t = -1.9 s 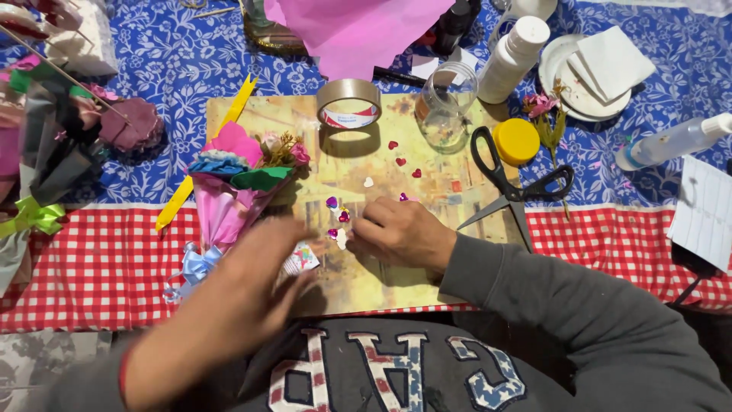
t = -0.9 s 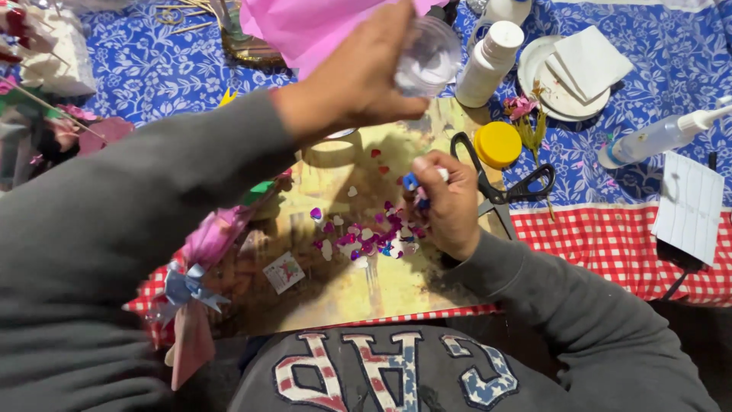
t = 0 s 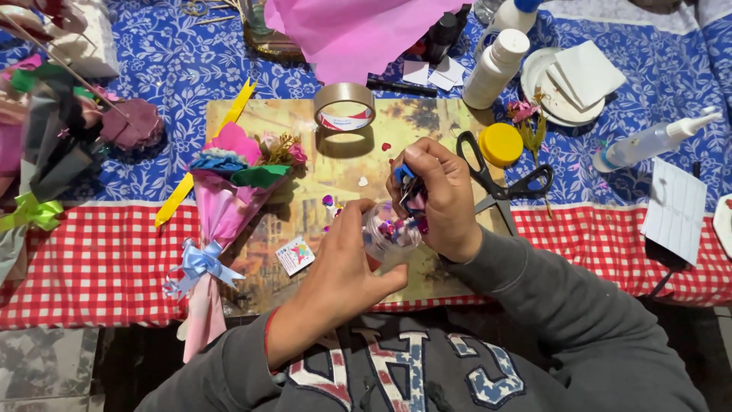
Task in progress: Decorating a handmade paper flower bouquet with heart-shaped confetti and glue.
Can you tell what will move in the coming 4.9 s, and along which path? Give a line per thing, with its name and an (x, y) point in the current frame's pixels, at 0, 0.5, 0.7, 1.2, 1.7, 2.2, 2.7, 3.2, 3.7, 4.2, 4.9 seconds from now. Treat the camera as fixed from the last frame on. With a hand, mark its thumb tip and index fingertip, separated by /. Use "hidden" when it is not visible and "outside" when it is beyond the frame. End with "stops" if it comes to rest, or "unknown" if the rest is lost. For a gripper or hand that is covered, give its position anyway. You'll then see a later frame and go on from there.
clear plastic jar: (391, 233) (395, 228) (394, 227) (393, 224) (318, 241) (286, 245) (279, 243) (334, 249) (371, 235) (371, 237) (320, 239)
bunch of multicolored heart confetti: (409, 190) (403, 213) (398, 218) (394, 223) (318, 240) (289, 243) (281, 240) (333, 248) (368, 232) (370, 240) (321, 238)
left hand: (401, 268)/(369, 204) (405, 260)/(378, 189) (402, 257)/(376, 190) (409, 252)/(377, 189) (351, 262)/(302, 204) (328, 269)/(270, 208) (319, 264)/(257, 205) (356, 275)/(317, 213) (383, 262)/(355, 200) (389, 258)/(363, 202) (352, 260)/(305, 201)
right hand: (412, 152)/(404, 172) (412, 174)/(399, 189) (406, 169)/(398, 192) (427, 151)/(415, 176) (419, 227)/(406, 207) (356, 255)/(374, 186) (341, 243)/(328, 213) (367, 241)/(363, 222) (383, 167)/(383, 190) (377, 198)/(375, 216) (404, 222)/(404, 187)

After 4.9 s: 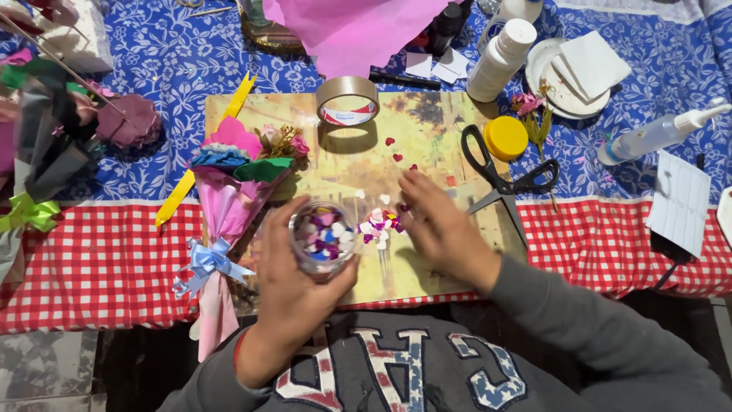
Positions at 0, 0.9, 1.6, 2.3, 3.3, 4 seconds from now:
clear plastic jar: (324, 238) (290, 244) (330, 247) (354, 240) (374, 231) (340, 236)
bunch of multicolored heart confetti: (325, 237) (290, 242) (330, 245) (354, 239) (374, 229) (340, 234)
left hand: (356, 259)/(309, 200) (328, 263)/(265, 202) (356, 267)/(309, 204) (370, 265)/(341, 202) (394, 256)/(365, 193) (366, 258)/(320, 195)
right hand: (407, 219)/(407, 184) (385, 243)/(372, 221) (368, 251)/(377, 216) (382, 202)/(400, 201) (397, 206)/(385, 185) (403, 261)/(371, 239)

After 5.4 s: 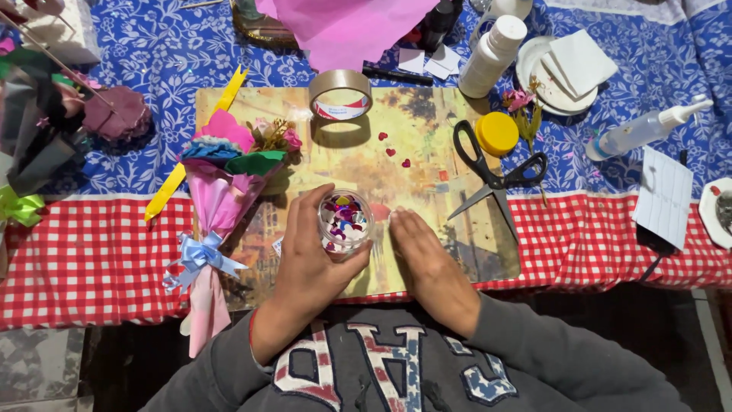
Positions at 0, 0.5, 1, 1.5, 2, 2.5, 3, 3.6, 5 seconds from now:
clear plastic jar: (344, 222) (353, 231) (361, 230) (351, 227) (355, 229) (363, 229) (334, 223) (356, 231) (360, 230)
bunch of multicolored heart confetti: (345, 220) (353, 229) (360, 228) (351, 225) (355, 227) (363, 228) (334, 222) (356, 230) (360, 229)
left hand: (367, 245)/(329, 187) (371, 254)/(339, 194) (377, 255)/(349, 193) (370, 250)/(336, 189) (372, 253)/(341, 192) (379, 253)/(352, 192) (369, 239)/(313, 187) (381, 255)/(343, 195) (380, 252)/(345, 194)
right hand: (402, 256)/(395, 215) (410, 246)/(395, 228) (400, 211)/(386, 201) (422, 260)/(387, 231) (412, 240)/(395, 219) (413, 210)/(390, 194) (403, 256)/(385, 227) (418, 256)/(401, 236) (420, 228)/(408, 209)

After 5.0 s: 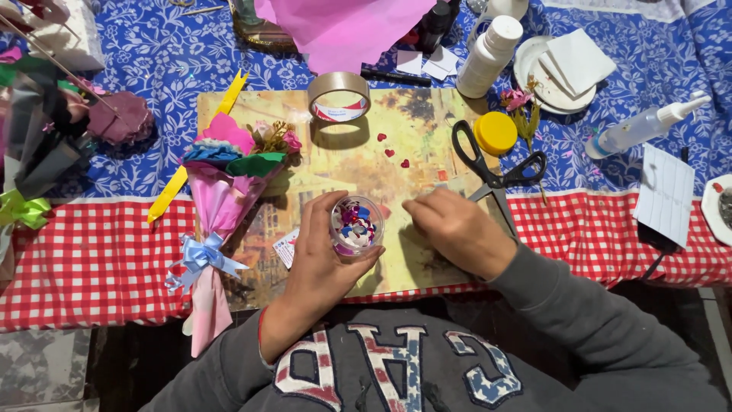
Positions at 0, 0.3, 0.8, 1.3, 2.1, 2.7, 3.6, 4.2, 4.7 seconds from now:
clear plastic jar: (357, 227) (366, 229) (424, 234) (592, 185) (585, 181) stops
bunch of multicolored heart confetti: (357, 225) (365, 229) (424, 236) (594, 186) (580, 184) stops
small red confetti heart: (381, 137) (381, 137) (381, 137) (381, 137) (382, 133) (346, 252) (359, 261) (366, 256) hidden
left hand: (379, 249)/(342, 192) (388, 253)/(357, 194) (398, 277)/(377, 203) (417, 296)/(417, 236) (359, 344)/(320, 342) (359, 260)/(346, 241) (361, 264)/(355, 265) (366, 258)/(360, 258) (351, 281)/(347, 276)
right hand: (418, 226)/(406, 206) (397, 242)/(376, 225) (402, 260)/(425, 200) (575, 185)/(624, 166) (381, 143)/(390, 137) (359, 244)/(362, 250) (377, 240)/(373, 251) (377, 260)/(384, 259) (532, 188)/(543, 171)

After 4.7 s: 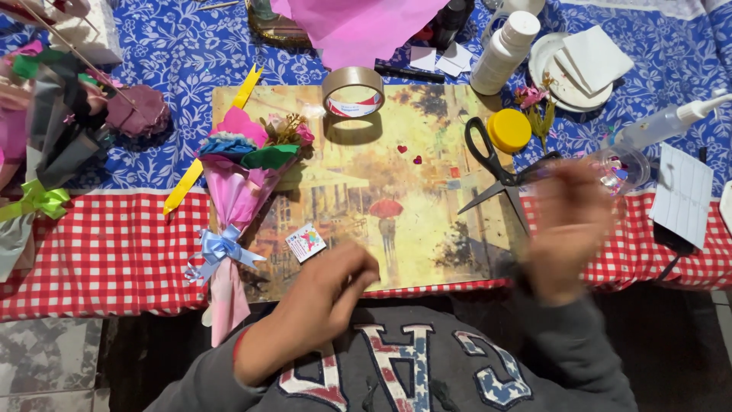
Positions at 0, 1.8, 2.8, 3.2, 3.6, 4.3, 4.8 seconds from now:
clear glue bottle with white nozzle: (653, 129) (525, 87) (524, 129) (507, 133) (484, 126) stops
left hand: (367, 274)/(362, 269) (282, 159)/(289, 136) (355, 216)/(366, 201) (356, 214)/(362, 201) (353, 214)/(350, 208) (354, 211)/(356, 204) (354, 210)/(356, 204)
right hand: (551, 184)/(563, 168) (551, 103)/(561, 64) (698, 110)/(513, 148) (676, 129)/(485, 140) (610, 110)/(449, 127) (609, 119)/(454, 122) (612, 121)/(453, 121)

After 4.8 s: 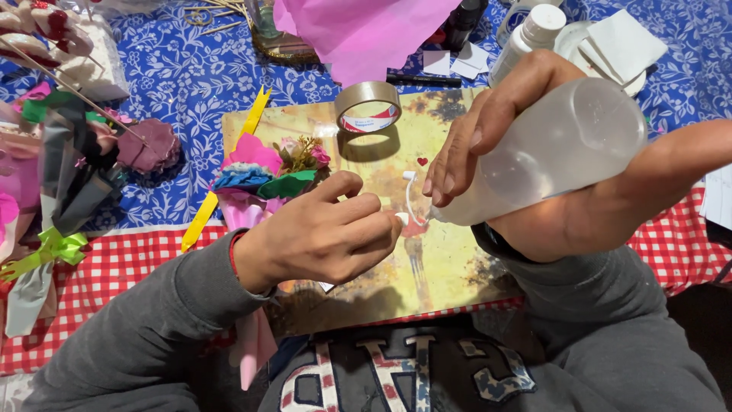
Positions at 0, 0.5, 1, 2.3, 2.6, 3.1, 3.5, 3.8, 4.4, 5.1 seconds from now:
clear glue bottle with white nozzle: (539, 156) (540, 156) (539, 159) (524, 160) (522, 162) (521, 160) (516, 160) stops
right hand: (729, 160)/(488, 141) (726, 172)/(490, 139) (729, 173)/(488, 146) (727, 174)/(484, 159) (693, 167)/(480, 154) (676, 159)/(484, 149) (675, 166)/(477, 157) (670, 173)/(477, 149) (679, 171)/(478, 150) (683, 171)/(478, 151)

